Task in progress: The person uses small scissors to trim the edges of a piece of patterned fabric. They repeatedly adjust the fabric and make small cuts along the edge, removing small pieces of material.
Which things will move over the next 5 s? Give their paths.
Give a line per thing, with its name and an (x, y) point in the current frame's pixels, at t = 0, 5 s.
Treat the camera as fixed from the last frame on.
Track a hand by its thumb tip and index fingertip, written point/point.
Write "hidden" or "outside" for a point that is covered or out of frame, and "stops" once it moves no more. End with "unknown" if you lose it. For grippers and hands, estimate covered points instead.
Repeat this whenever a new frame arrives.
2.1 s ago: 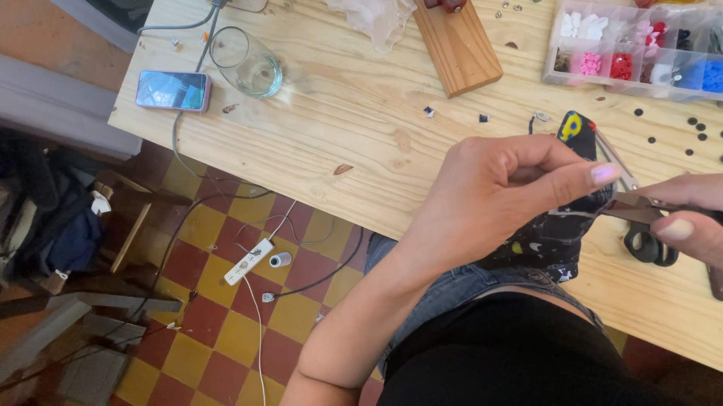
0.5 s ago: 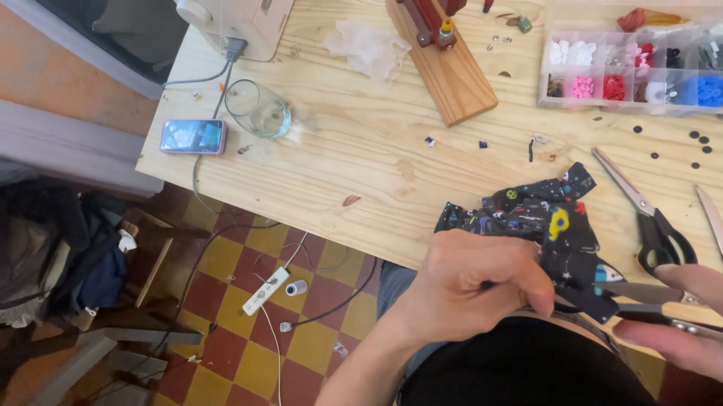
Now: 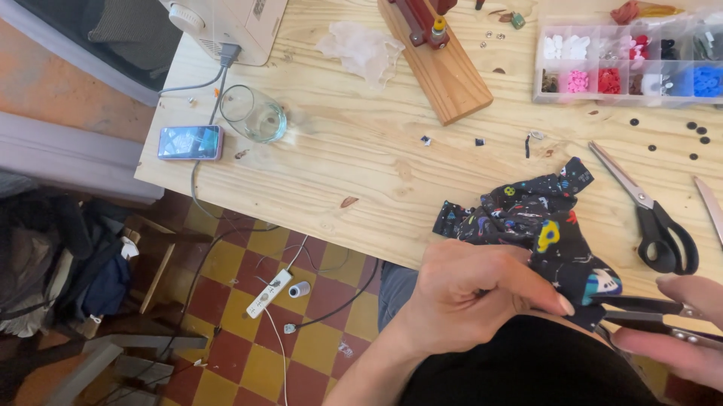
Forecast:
black patterned fabric: (533, 231) (541, 275)
left hand: (550, 287)/(559, 308) (639, 226)/(633, 238)

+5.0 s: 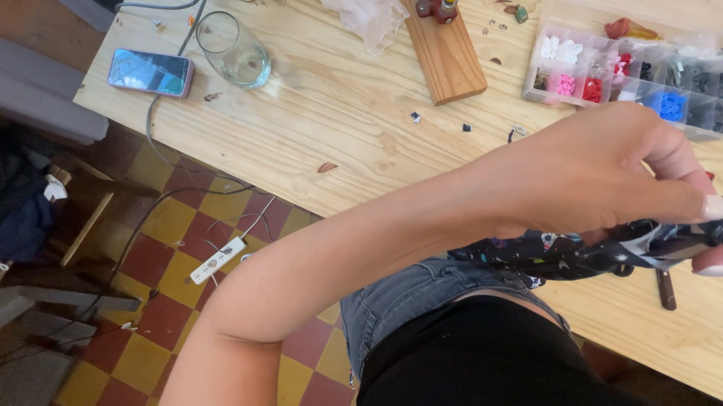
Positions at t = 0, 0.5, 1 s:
black patterned fabric: (571, 251) (571, 253) (600, 248)
left hand: (701, 205)/(671, 223) (689, 215)/(650, 240) (684, 189)/(664, 203)

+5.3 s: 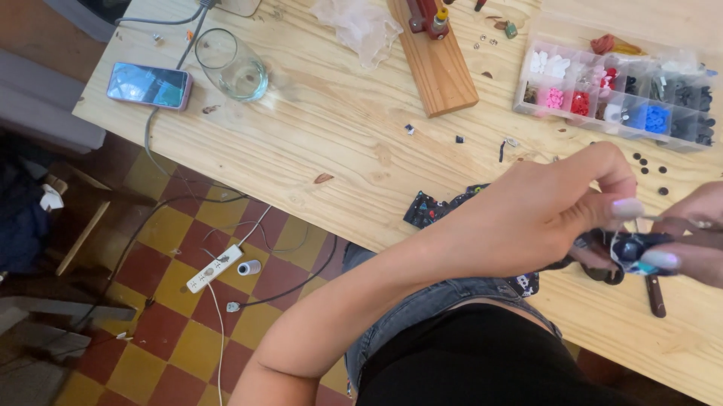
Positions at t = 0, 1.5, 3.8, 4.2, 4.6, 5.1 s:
black patterned fabric: (542, 254) (541, 228) (501, 213) (508, 206) (557, 244) (547, 220)
small metal thread snips: (689, 231) (658, 249) hidden (696, 258) (668, 223) (678, 214)
left hand: (633, 203)/(615, 216) (566, 221)/(563, 226) (621, 263)/(626, 272) (621, 252)/(616, 261) (546, 200)/(563, 208) (570, 224)/(568, 229)
right hand: (642, 254)/(651, 251) (609, 251)/(611, 246) unknown

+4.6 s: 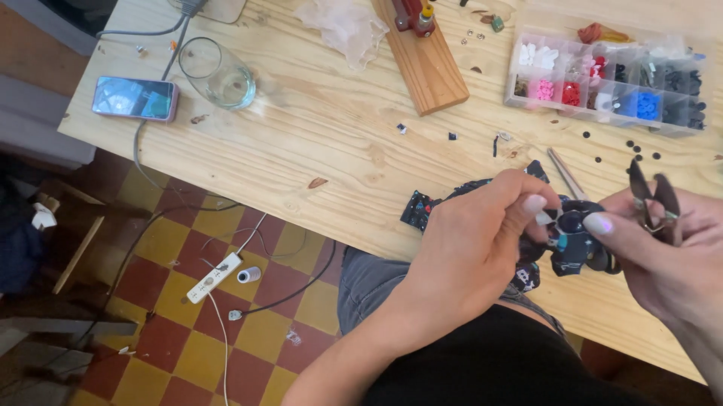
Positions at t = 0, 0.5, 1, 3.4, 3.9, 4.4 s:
black patterned fabric: (548, 239) (537, 215) (539, 232) (451, 212) (453, 213) (456, 215)
small metal thread snips: (657, 212) (667, 202) (662, 241) hidden hidden (659, 228)
left hand: (533, 197)/(551, 204) (558, 220)/(557, 224) (576, 183)/(576, 184) (614, 249)/(602, 254) (610, 255)/(596, 266) (613, 263)/(601, 275)
right hand: (595, 219)/(602, 210) (603, 207)/(605, 206) (591, 223)/(620, 264) unknown

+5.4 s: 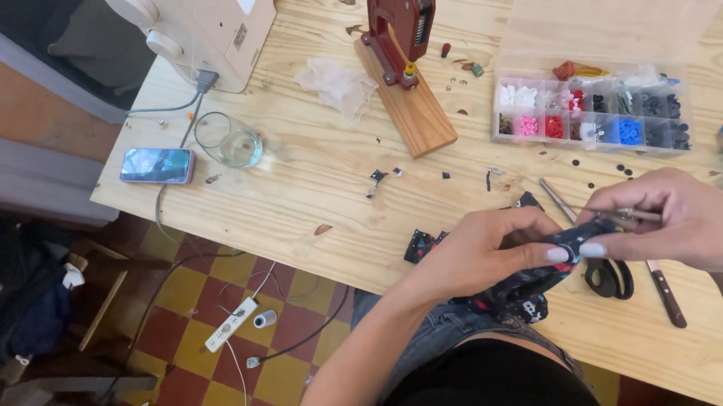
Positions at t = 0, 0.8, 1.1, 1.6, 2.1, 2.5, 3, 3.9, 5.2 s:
black patterned fabric: (525, 276) (516, 248) (520, 249) (530, 251) (508, 238) (505, 243) (511, 245) (513, 246) (506, 244)
small metal thread snips: (628, 214) (591, 190) (587, 264) (587, 214) (575, 217) (601, 250) (617, 322) hidden (621, 310)
left hand: (563, 255)/(568, 252) (526, 236)/(526, 219) (529, 235)/(539, 238) (544, 267)/(503, 228) (562, 285)/(572, 242) (551, 287)/(555, 277) (525, 280)/(558, 292) (562, 294)/(575, 297) (560, 290)/(579, 295)
right hand: (589, 252)/(577, 247) (575, 199)/(549, 186) (573, 272)/(553, 253) (554, 247)/(551, 246) (551, 255)/(572, 253) (569, 273)/(540, 260) (614, 346)/(568, 293) unknown

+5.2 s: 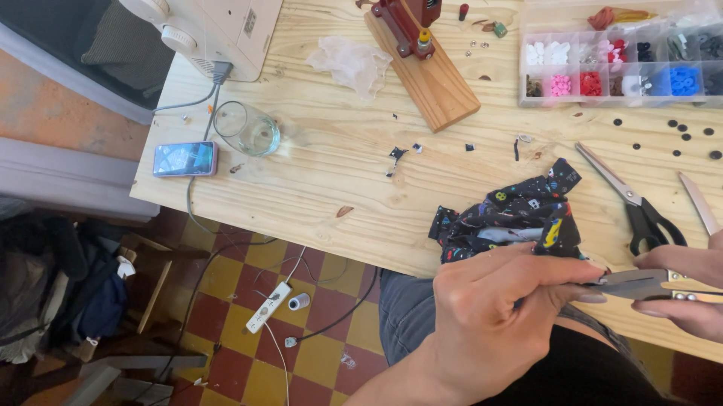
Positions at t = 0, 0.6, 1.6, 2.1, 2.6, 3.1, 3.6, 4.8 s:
black patterned fabric: (514, 219) (511, 221) (510, 215) (505, 214) (515, 206) (528, 218) (514, 244) (510, 217)
small metal thread snips: (661, 284) (679, 280) (703, 272) (699, 263) (692, 247) (659, 218) (660, 216) (660, 252)
left hand: (575, 264)/(593, 268) (595, 277)/(596, 266) (606, 296)/(602, 262) (597, 288)/(604, 262) (586, 249)/(592, 219) (588, 283)/(589, 230) (562, 244)/(570, 224) (557, 248)/(556, 237)
right hand: (638, 306)/(647, 275) (659, 297)/(657, 258) (676, 292)/(682, 256) unknown

